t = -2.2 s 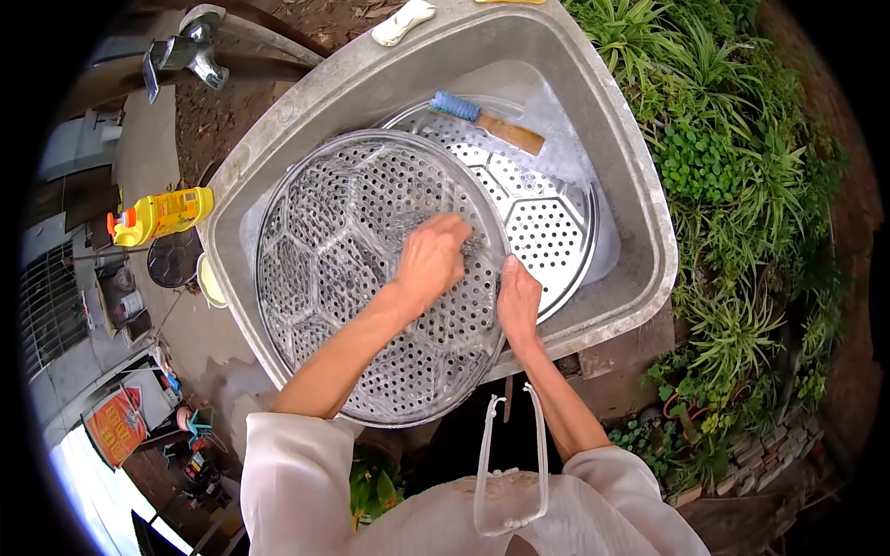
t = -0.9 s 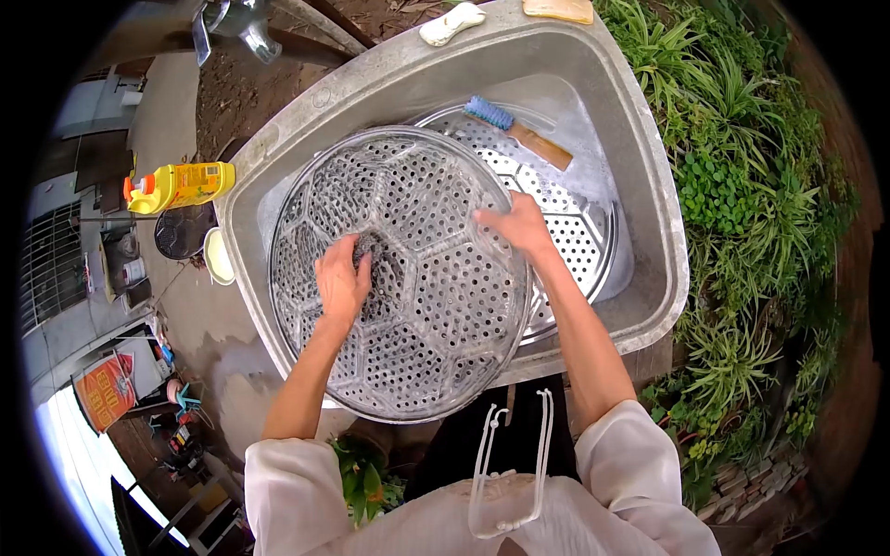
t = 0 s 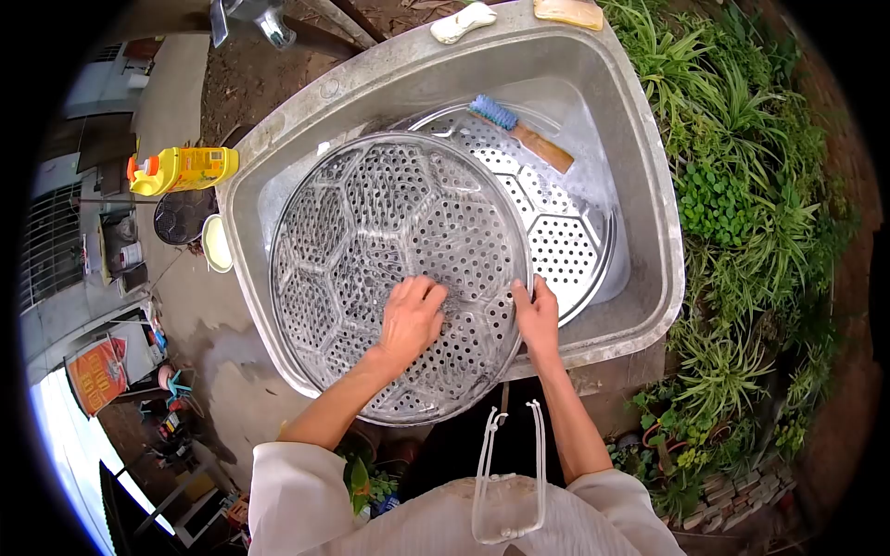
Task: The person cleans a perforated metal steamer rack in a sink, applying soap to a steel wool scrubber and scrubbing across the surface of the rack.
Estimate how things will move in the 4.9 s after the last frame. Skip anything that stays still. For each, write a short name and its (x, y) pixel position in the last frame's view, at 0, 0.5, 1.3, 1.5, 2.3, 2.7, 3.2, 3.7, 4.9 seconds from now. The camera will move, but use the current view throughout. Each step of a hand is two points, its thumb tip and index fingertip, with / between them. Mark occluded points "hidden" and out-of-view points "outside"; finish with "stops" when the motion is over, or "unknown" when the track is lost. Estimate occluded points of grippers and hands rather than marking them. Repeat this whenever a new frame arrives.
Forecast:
round perforated steel steamer rack: (400, 275) (403, 268) (415, 261) (408, 261) (393, 259) (391, 255) (385, 258) (378, 266) (389, 262)
left hand: (437, 312)/(442, 299) (478, 254)/(468, 252) (491, 237)/(493, 233) (478, 214)/(479, 210) (436, 165)/(442, 152) (381, 147)/(383, 132) (370, 148)/(378, 135) (460, 197)/(476, 183) (426, 311)/(420, 299)
right hand: (523, 274)/(519, 287) (516, 270)/(511, 281) (527, 266)/(519, 290) (525, 268)/(516, 290) (512, 270)/(512, 278) (514, 273)/(514, 282) (514, 274)/(515, 290) (508, 231)/(510, 244) (509, 243)/(508, 262)

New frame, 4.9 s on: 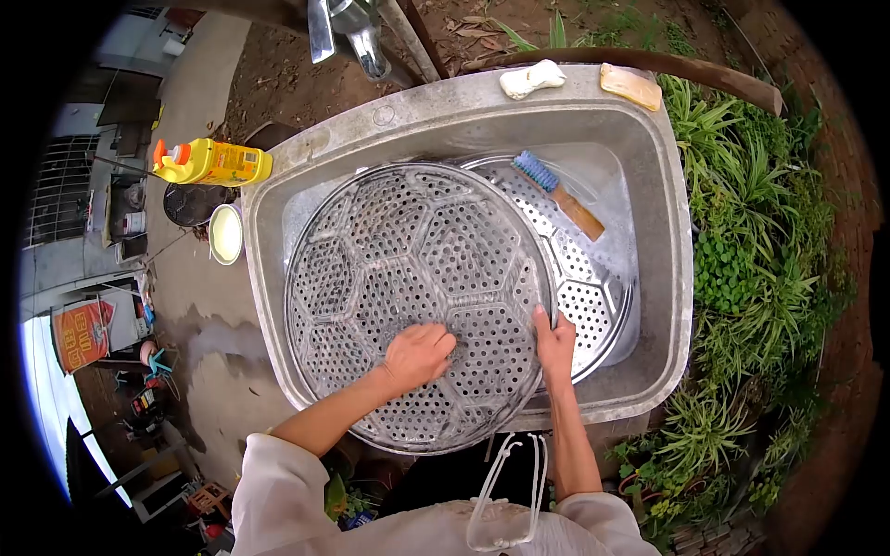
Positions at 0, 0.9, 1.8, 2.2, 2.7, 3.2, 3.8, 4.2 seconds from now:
round perforated steel steamer rack: (419, 306) (437, 303) (442, 310) (445, 316) (454, 315) (454, 314) (456, 316) (464, 316)
steel wool scrubber: hidden (526, 296) hidden hidden (534, 242) (514, 255) (500, 296) (540, 334)
left hand: (448, 358)/(445, 347) (512, 293)/(524, 287) (517, 259)/(529, 245) (501, 311)/(517, 299) (520, 257)/(531, 248) (517, 259)/(521, 242) (499, 296)/(499, 283) (526, 333)/(547, 328)
right hand: (538, 307)/(533, 323) (558, 319)/(539, 340) (551, 319)/(540, 334) (552, 319)/(540, 335) (548, 321)/(539, 336) (547, 320)/(538, 335) (548, 320)/(539, 335) (559, 319)/(540, 335)

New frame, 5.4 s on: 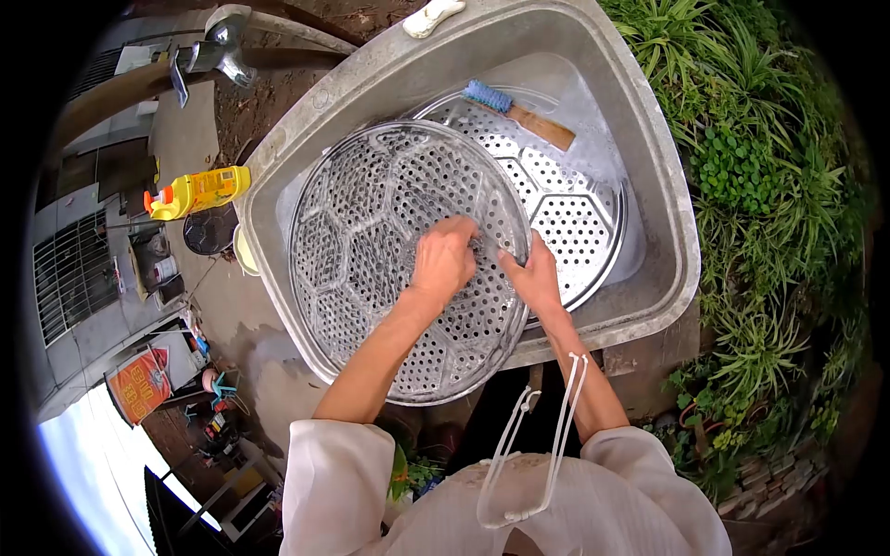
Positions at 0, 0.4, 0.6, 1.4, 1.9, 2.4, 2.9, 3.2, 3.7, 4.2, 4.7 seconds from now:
steel wool scrubber: (473, 240) (495, 237) (474, 247) (450, 287) (429, 242) (410, 199) (393, 161) (382, 160) (365, 160) (350, 160) (386, 164)
left hand: (451, 251)/(461, 238) (473, 242)/(483, 230) (466, 252)/(475, 239) (448, 299)/(452, 283) (436, 291)/(435, 279) (405, 207)/(403, 199) (391, 170)/(395, 156) (482, 203)/(498, 194) (470, 186)/(484, 172) (351, 164)/(350, 155) (390, 167)/(393, 153)
right hand: (501, 257)/(513, 238) (514, 244)/(513, 242) (526, 238)/(515, 243) (499, 248)/(511, 240) (487, 243)/(531, 235) (495, 258)/(530, 251) (494, 248)/(518, 234) (519, 238)/(523, 235) (525, 248)/(531, 250) stops

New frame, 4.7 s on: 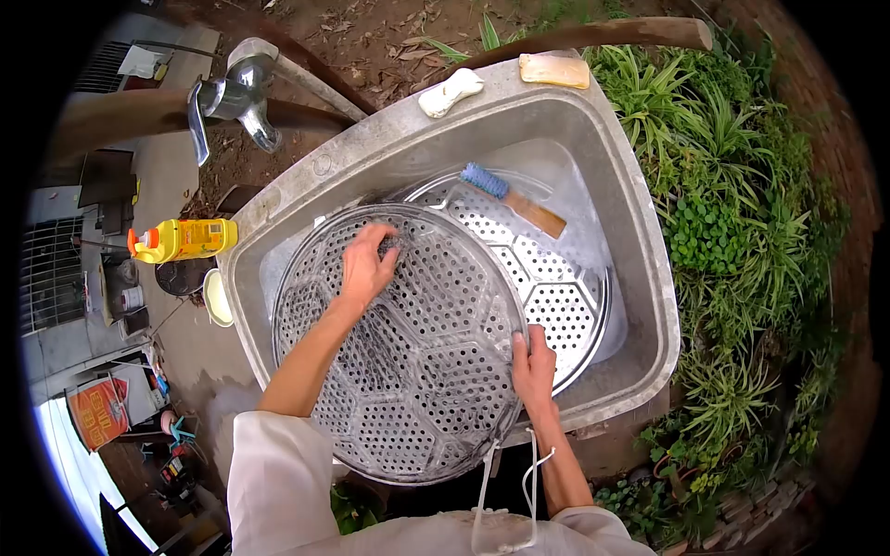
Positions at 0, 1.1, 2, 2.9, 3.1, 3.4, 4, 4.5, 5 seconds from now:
steel wool scrubber: (385, 245) hidden (391, 206) (313, 283) (337, 314) (382, 366) (400, 311) (417, 263) (396, 233)
left hand: (389, 248)/(393, 235) (410, 221)/(403, 215) (397, 210)/(388, 200) (318, 288)/(310, 290) (447, 350)/(445, 343) (373, 364)/(377, 350) (418, 283)/(418, 268) (403, 267)/(419, 252) (385, 245)/(400, 231)
right hand: (519, 336)/(523, 338) (518, 337)/(518, 337) (520, 345)/(522, 349) (494, 322)/(504, 311) (494, 324)/(504, 314) (500, 349)/(508, 342) (500, 355)/(512, 348) stops

